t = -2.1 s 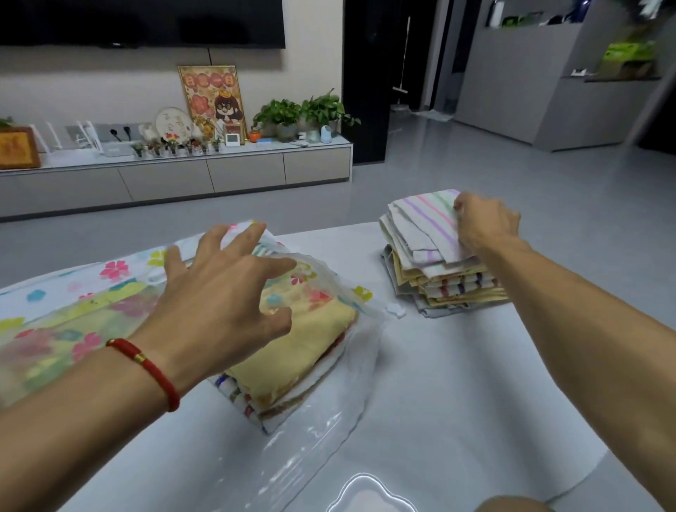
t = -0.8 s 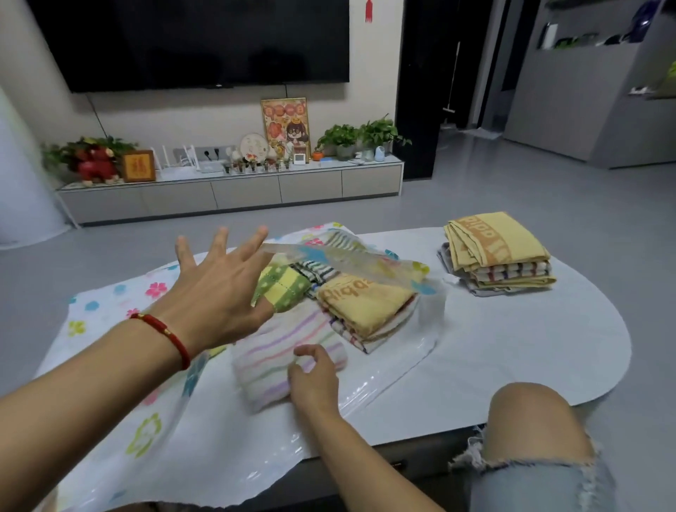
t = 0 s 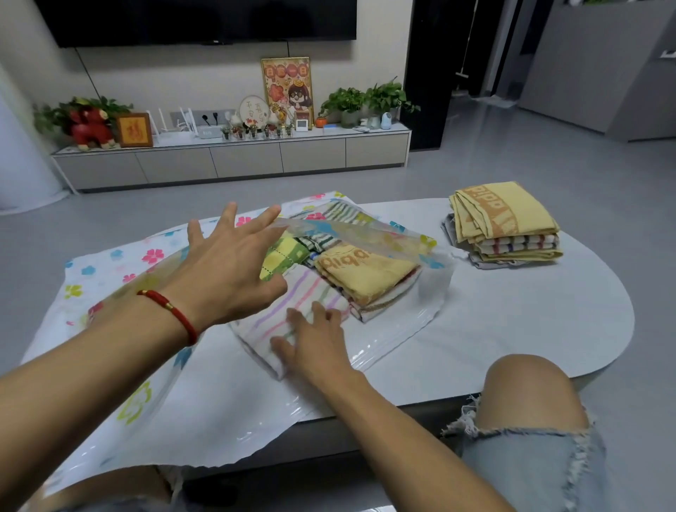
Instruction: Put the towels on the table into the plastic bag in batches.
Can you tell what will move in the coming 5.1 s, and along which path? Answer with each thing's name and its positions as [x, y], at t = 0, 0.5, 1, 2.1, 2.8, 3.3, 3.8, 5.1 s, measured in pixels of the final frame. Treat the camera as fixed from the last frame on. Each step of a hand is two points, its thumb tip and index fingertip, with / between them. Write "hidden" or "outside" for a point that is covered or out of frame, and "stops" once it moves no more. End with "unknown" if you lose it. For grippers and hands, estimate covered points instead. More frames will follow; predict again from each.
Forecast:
clear flower-print plastic bag: [238, 311] [243, 308] [296, 278] [248, 309] [240, 306] [244, 309] [251, 307] [323, 262]
white towel with pastel stripes: [287, 317] [308, 333] stops
yellow towel with orange lettering: [504, 210] [504, 210] [499, 206] [532, 282] [274, 305] [287, 309] [292, 315] [292, 315]
left hand: [284, 272]/[288, 217] [325, 276]/[328, 227] [367, 260]/[365, 234] [274, 298]/[273, 266] [257, 268]/[255, 232] [263, 271]/[263, 231] [329, 287]/[332, 249] [377, 264]/[359, 247]
right hand: [278, 335]/[293, 310] [381, 301]/[385, 278] [528, 211]/[531, 203] [547, 258]/[513, 231] [286, 325]/[301, 296] [293, 330]/[321, 301] [373, 296]/[375, 281] [526, 217]/[536, 193]

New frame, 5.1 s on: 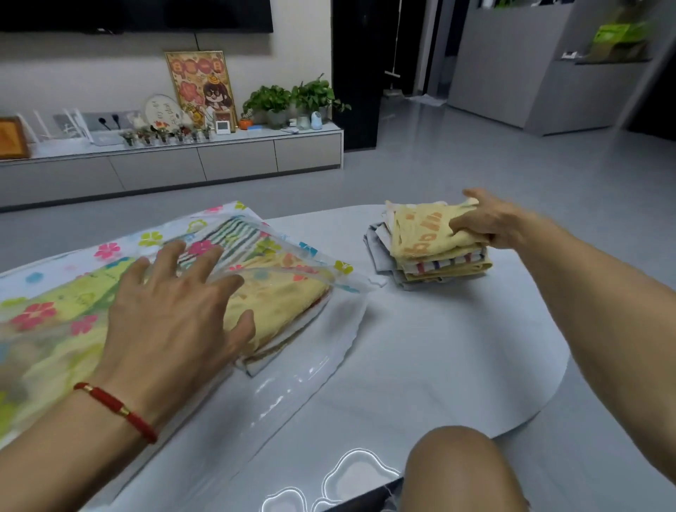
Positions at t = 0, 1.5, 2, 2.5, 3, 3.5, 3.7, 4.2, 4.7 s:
clear flower-print plastic bag: [158, 333] outside outside outside [107, 382] [125, 370] [76, 412] outside outside
yellow towel with orange lettering: [435, 229] outside outside outside stops
white towel with red, blue and brown stripes: [444, 261] [444, 261] [444, 261] [444, 261] [419, 235] [422, 241] [429, 272] hidden hidden
left hand: [246, 323]/[228, 296] outside outside [63, 463]/[94, 378] [201, 368]/[212, 325] [197, 340]/[211, 272] [161, 367]/[172, 298] outside outside
right hand: [447, 228]/[457, 199] outside outside [270, 408]/[254, 416] [442, 241]/[440, 236] [440, 249]/[436, 226] [440, 252]/[425, 241] [214, 477]/[168, 449] outside

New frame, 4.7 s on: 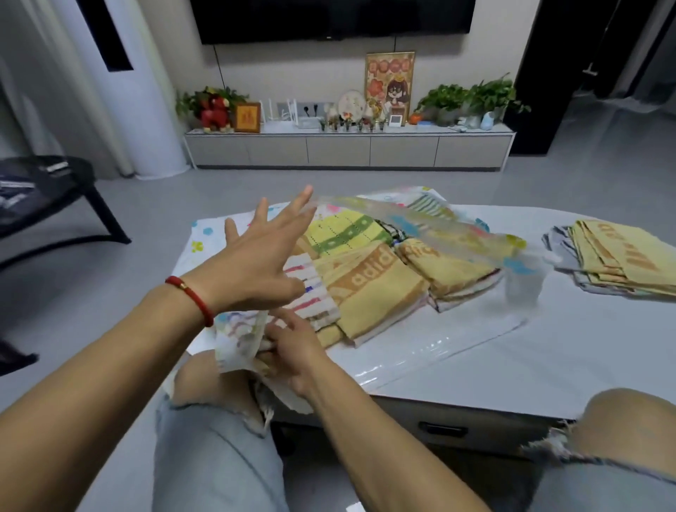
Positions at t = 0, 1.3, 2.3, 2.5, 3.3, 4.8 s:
clear flower-print plastic bag: [354, 274] [341, 280] [423, 252] [414, 257] [331, 275] [410, 261]
white towel with red, blue and brown stripes: [290, 301] [292, 326] stops
yellow towel with orange lettering: [628, 257] [628, 257] [626, 256] [636, 263] [444, 263] [416, 267]
gray towel: [576, 264] [576, 264] [576, 264] [576, 264] [576, 264] [613, 277]
left hand: [295, 281]/[317, 197] [397, 289]/[404, 246] [470, 267]/[468, 225] [464, 269]/[465, 228] [421, 210]/[423, 163] [479, 246]/[484, 211]
right hand: [266, 330]/[259, 313] [501, 309]/[487, 303] [641, 259]/[669, 248] [647, 269]/[658, 242] [454, 251]/[450, 232] [631, 300]/[643, 276]

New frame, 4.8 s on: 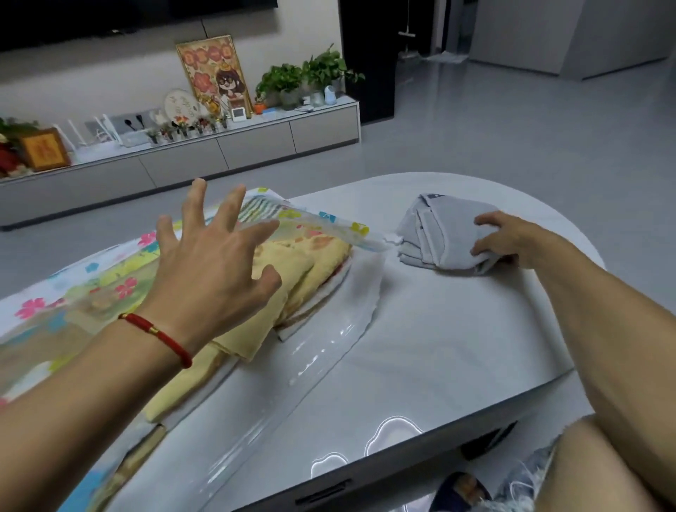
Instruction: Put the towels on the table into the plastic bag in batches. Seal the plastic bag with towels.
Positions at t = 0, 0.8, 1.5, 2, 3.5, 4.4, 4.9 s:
clear flower-print plastic bag: [190, 322] [70, 409] [24, 423] outside [146, 362] [200, 337] [200, 335]
yellow towel with orange lettering: [264, 290] [264, 290] [264, 290] [241, 284] [254, 311] stops
gray towel: [449, 234] [437, 432] [127, 393] [108, 344] stops
left hand: [279, 266]/[276, 217] [81, 383]/[95, 286] [45, 355]/[92, 269] [11, 416]/[65, 289] [140, 476]/[175, 437] [436, 339]/[426, 326] [411, 348]/[409, 351]
right hand: [470, 251]/[474, 222] [459, 400]/[424, 345] [157, 396]/[153, 358] [238, 289]/[276, 270] [284, 473]/[288, 441] [428, 318]/[434, 326] [426, 312]/[452, 331]

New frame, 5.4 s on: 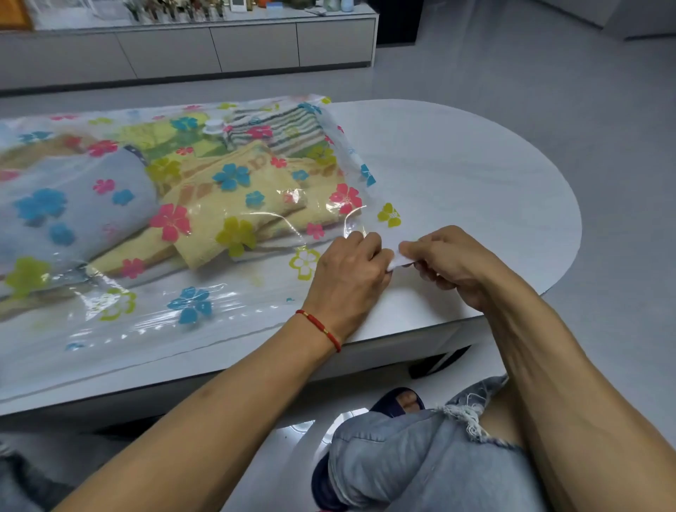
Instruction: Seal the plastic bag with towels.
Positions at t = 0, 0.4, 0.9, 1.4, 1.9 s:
clear flower-print plastic bag: [164, 227] [155, 231] [118, 233] [138, 226] [128, 229]
left hand: [380, 265]/[374, 266] [305, 283]/[303, 277] [252, 302]/[249, 297] [93, 345]/[99, 331] [28, 366]/[33, 363]
right hand: [402, 249]/[410, 264] [408, 247]/[420, 267] [330, 282]/[347, 246] [312, 300]/[304, 285] [126, 346]/[121, 336]

